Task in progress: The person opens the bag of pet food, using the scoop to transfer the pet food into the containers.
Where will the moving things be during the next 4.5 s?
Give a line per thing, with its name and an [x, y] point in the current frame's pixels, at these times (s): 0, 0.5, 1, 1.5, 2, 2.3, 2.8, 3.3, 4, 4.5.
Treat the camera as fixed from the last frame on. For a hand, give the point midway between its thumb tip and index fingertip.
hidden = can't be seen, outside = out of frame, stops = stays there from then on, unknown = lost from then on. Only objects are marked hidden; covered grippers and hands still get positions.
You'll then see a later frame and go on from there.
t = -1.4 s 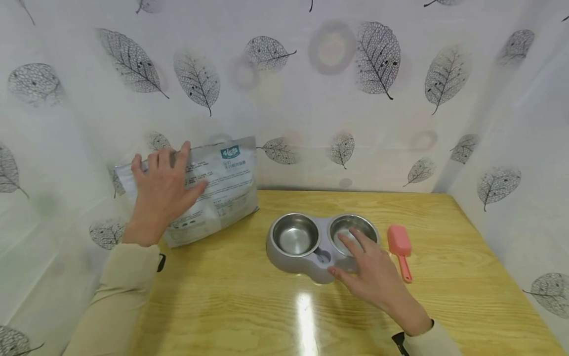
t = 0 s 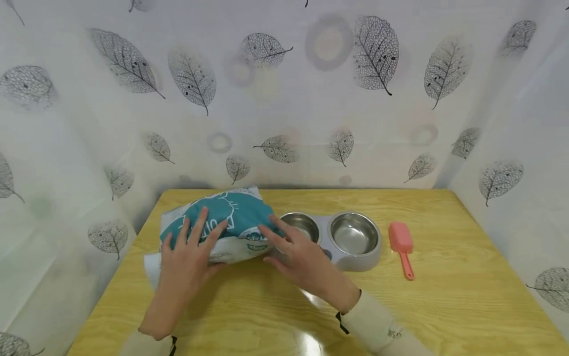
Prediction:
teal and white pet food bag: [215, 229] [222, 233] [231, 222] [234, 221] stops
gray double pet bowl with steel inserts: [325, 242] [332, 241] [341, 235] [343, 233] stops
left hand: [225, 244] [234, 255] [251, 239] [243, 257] [249, 281] [248, 282] [249, 279] [252, 276] [254, 273] [255, 273]
right hand: [262, 244] [274, 256] [290, 238] [302, 247] [276, 263] [270, 270] [267, 270] [269, 267] stops

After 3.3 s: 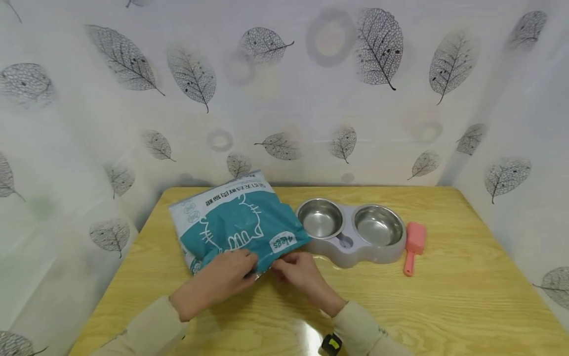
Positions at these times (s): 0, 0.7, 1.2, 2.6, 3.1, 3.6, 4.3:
left hand: [253, 276] [255, 272] [257, 272] [251, 266] [244, 252] [245, 251] [236, 226]
right hand: [271, 266] [274, 263] [274, 264] [285, 271] [286, 279] [292, 263] [291, 265]

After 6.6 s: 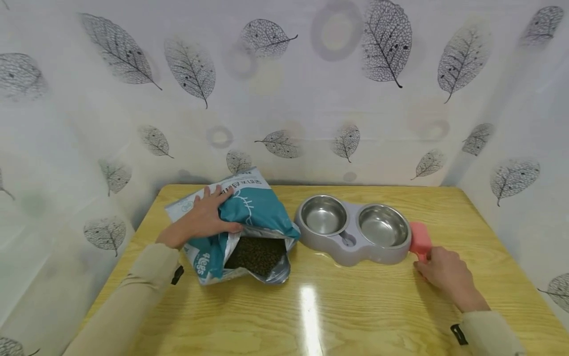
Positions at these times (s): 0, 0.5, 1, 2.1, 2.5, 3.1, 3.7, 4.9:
pink plastic scoop: [421, 241] [436, 244] [436, 236] [290, 269] [281, 263] [274, 264] [277, 265] [299, 234]
right hand: [425, 268] [440, 264] [444, 250] [307, 279] [294, 272] [282, 274] [290, 277] [314, 249]

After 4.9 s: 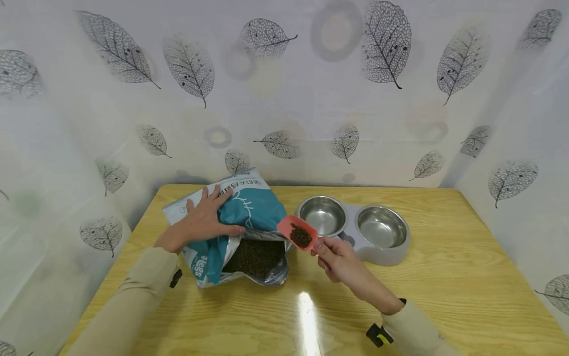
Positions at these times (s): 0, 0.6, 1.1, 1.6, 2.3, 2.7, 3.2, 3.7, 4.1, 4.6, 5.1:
pink plastic scoop: [299, 234] [335, 215] [333, 213] [330, 211] [288, 263] [277, 271] [270, 267] [268, 269] [272, 263] [283, 242] [321, 212]
right hand: [313, 250] [344, 225] [343, 227] [339, 225] [307, 273] [289, 281] [281, 276] [281, 281] [287, 277] [303, 260] [330, 227]

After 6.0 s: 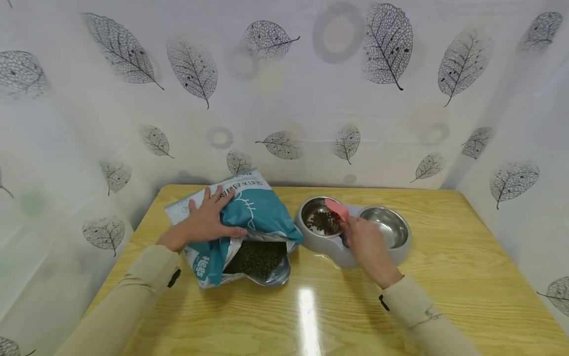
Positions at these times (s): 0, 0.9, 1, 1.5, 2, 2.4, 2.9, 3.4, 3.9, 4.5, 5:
pink plastic scoop: [337, 211] [305, 264] [298, 269] [285, 266] [276, 263] [278, 266] [280, 262] [280, 249] [320, 219] [334, 215] [334, 212]
right hand: [345, 228] [325, 271] [316, 277] [292, 280] [284, 274] [287, 275] [293, 274] [299, 266] [331, 234] [339, 226] [344, 224]

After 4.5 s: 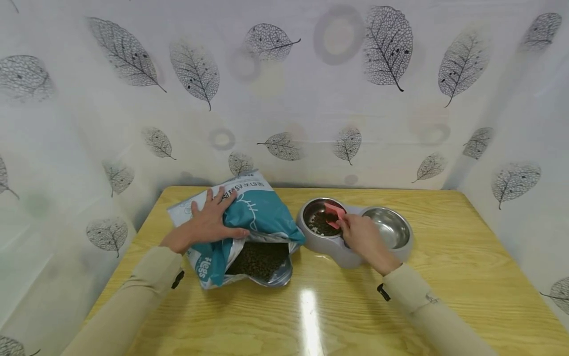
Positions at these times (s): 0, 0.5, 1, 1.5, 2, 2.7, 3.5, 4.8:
pink plastic scoop: [335, 216] [335, 212] [325, 222] [289, 265] [280, 275] [275, 269] [285, 248] [341, 209]
right hand: [341, 226] [346, 225] [341, 236] [309, 271] [292, 280] [292, 280] [305, 264] [350, 224]

